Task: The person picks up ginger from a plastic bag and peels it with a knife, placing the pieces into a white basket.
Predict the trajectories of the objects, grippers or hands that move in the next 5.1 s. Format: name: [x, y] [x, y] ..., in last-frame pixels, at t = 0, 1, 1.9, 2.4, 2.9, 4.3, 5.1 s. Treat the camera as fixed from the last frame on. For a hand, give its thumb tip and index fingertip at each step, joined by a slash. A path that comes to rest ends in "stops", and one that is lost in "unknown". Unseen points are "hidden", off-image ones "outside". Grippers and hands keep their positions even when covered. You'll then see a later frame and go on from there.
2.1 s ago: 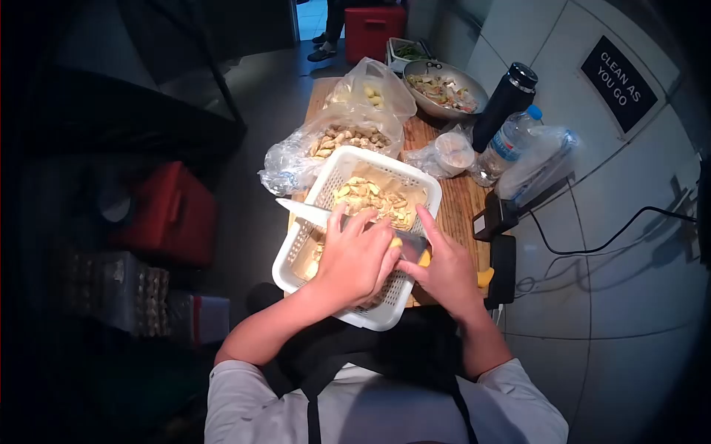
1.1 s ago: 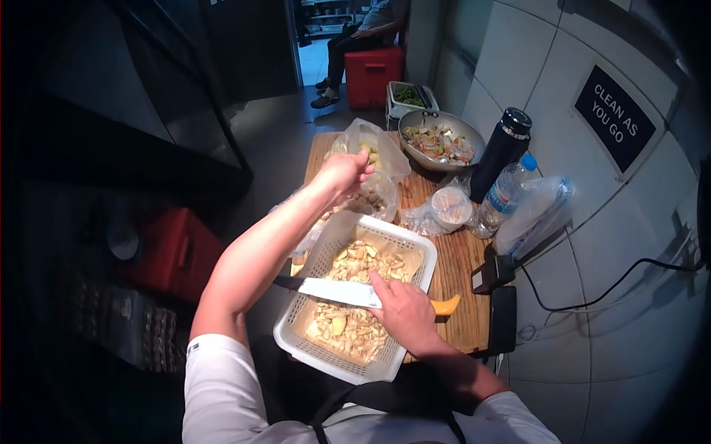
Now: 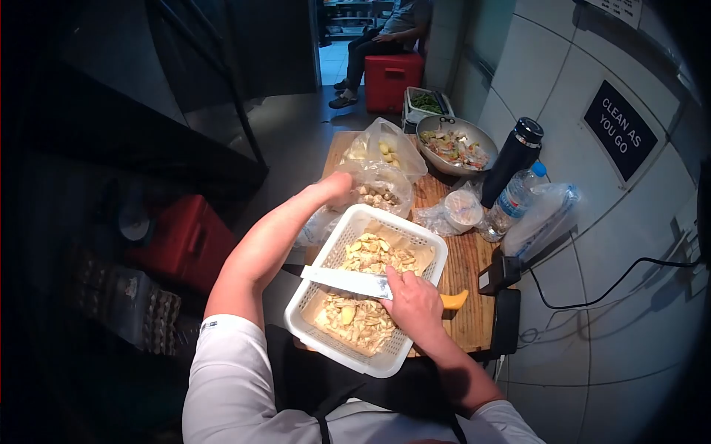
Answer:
large knife with yellow handle: [372, 286] [372, 285] [368, 286] [370, 285] [366, 286] [396, 258] [377, 271]
elongated ginger piece: hidden hidden hidden hidden [349, 169] [330, 293] [337, 310]
left hand: [351, 204]/[351, 192] [363, 189]/[371, 182] [358, 177]/[360, 165] [357, 196]/[363, 181] [346, 162]/[355, 154] [322, 296]/[321, 277] [324, 304]/[338, 296]
right hand: [384, 301]/[391, 269] [383, 304]/[389, 268] [386, 303]/[390, 270] [384, 304]/[388, 268] [383, 304]/[386, 270] [408, 300]/[414, 273] [391, 294]/[405, 255]

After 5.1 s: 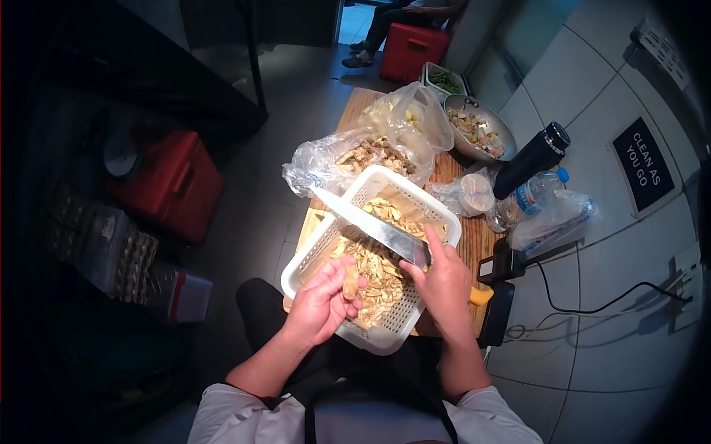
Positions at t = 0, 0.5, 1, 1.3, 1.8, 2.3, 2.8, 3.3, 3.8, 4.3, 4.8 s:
large knife with yellow handle: [398, 241] [388, 245] [388, 245] [388, 244] [420, 218] [429, 216] [382, 247] [378, 251] [381, 253] [383, 232] [384, 248]
elongated ginger piece: [350, 279] [311, 258] [239, 121] [330, 246] [331, 256] [362, 230] hidden hidden hidden [384, 271] hidden
left hand: [336, 269]/[352, 263] [297, 246]/[307, 237] [226, 112]/[234, 111] [317, 235]/[331, 229] [316, 246]/[334, 240] [348, 228]/[359, 218] [369, 238]/[366, 220] [374, 242]/[369, 225] [370, 243]/[363, 224] [401, 274]/[400, 262] [374, 246]/[359, 231]
right hand: [406, 268]/[429, 229] [471, 223]/[526, 184] [444, 248]/[482, 204] [400, 280]/[420, 238] [426, 265]/[440, 228] [424, 266]/[441, 235] [396, 277]/[419, 237] [392, 281]/[418, 241] [393, 283]/[423, 242] [399, 270]/[412, 233] [403, 283]/[415, 248]

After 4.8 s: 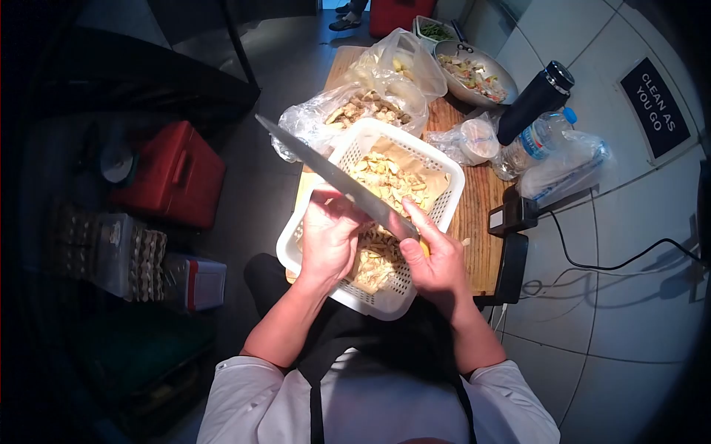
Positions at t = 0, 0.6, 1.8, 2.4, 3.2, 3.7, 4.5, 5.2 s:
large knife with yellow handle: [369, 203] [365, 198] [378, 188] [359, 211] [371, 172] [363, 207] [361, 205] [366, 209]
left hand: [363, 202]/[345, 188] [372, 207]/[356, 186] [342, 188]/[344, 164] [341, 190]/[333, 162] [375, 227]/[382, 206] [347, 191]/[338, 159] [356, 203]/[363, 184] [355, 196]/[355, 170]
right hand: [398, 241]/[410, 200] [390, 234]/[409, 188] [402, 230]/[409, 201] [387, 247]/[401, 209] [401, 214]/[411, 188] [395, 245]/[405, 211] [393, 240]/[406, 206] [398, 247]/[410, 214]

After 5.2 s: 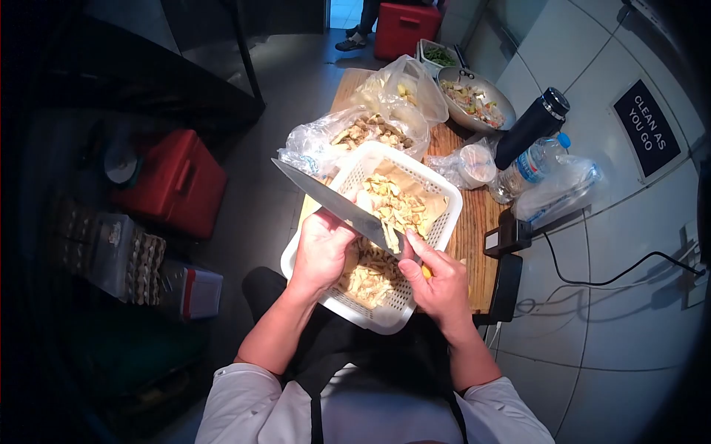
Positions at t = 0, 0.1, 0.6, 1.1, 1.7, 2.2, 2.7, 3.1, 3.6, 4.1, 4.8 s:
large knife with yellow handle: [371, 226] [370, 224] [368, 211] [368, 223] [369, 224] [375, 206] [369, 227] [368, 225] [368, 210] [373, 225] [372, 225]
left hand: [361, 215]/[361, 190] [361, 215]/[365, 193] [350, 207]/[350, 184] [353, 203]/[344, 177] [359, 218]/[364, 207] [351, 210]/[347, 182] [353, 208]/[339, 174] [352, 209]/[342, 177] [369, 231]/[374, 216] [356, 210]/[350, 176] [355, 211]/[351, 182]
right hand: [399, 263]/[411, 233] [398, 261]/[410, 231] [399, 252]/[408, 223] [396, 262]/[409, 230] [397, 259]/[409, 230] [406, 247]/[413, 223] [397, 262]/[410, 231] [396, 262]/[411, 230] [397, 245]/[408, 216] [400, 257]/[411, 228] [397, 259]/[412, 227]

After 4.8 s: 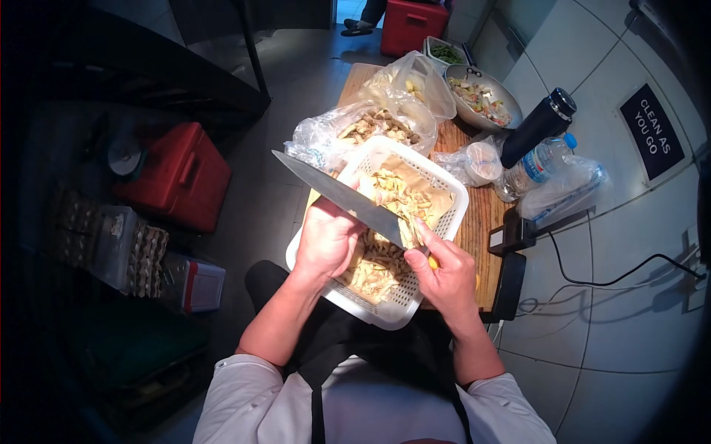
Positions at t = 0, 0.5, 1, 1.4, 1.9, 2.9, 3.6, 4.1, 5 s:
large knife with yellow handle: [380, 220] [393, 190] [382, 216] [380, 210] [380, 221] [378, 217] [385, 219] [389, 211] [392, 220]
left hand: [363, 205]/[359, 176] [385, 225]/[392, 213] [370, 213]/[379, 207] [371, 219]/[380, 210] [350, 209]/[352, 193] [342, 196]/[350, 193] [350, 194]/[357, 190] [385, 223]/[388, 217] [371, 208]/[369, 179]
right hand: [404, 254]/[419, 222] [418, 234]/[429, 208] [408, 254]/[423, 221] [406, 245]/[419, 216] [414, 259]/[423, 227] [410, 256]/[422, 225] [416, 259]/[428, 227] [418, 253]/[428, 223] [420, 260]/[434, 228]

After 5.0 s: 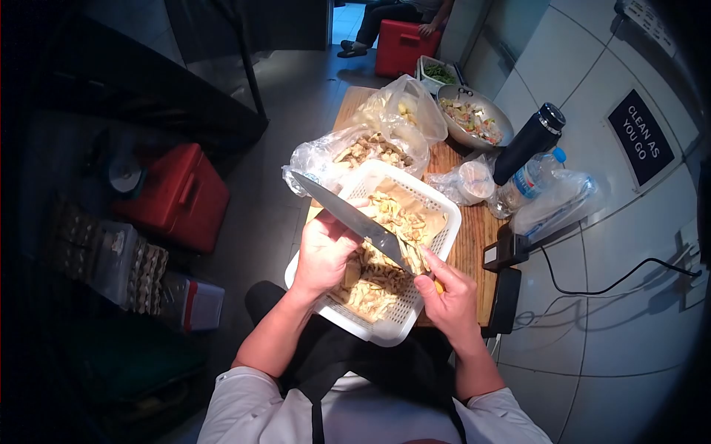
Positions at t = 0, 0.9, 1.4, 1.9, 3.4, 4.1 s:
large knife with yellow handle: [386, 242] [406, 223] [385, 239] [397, 235] [386, 229] [392, 234]
elongated ginger piece: hidden [377, 233] [359, 228] [340, 222] [319, 228] [329, 228]
left hand: [365, 231]/[362, 203] [378, 243]/[369, 225] [361, 229]/[350, 221] [342, 234]/[324, 217] [311, 229]/[311, 216] [322, 226]/[322, 215]
right hand: [413, 279]/[425, 248] [424, 262]/[431, 239] [410, 277]/[423, 246] [420, 272]/[425, 250] [413, 265]/[420, 240] [418, 270]/[425, 244]

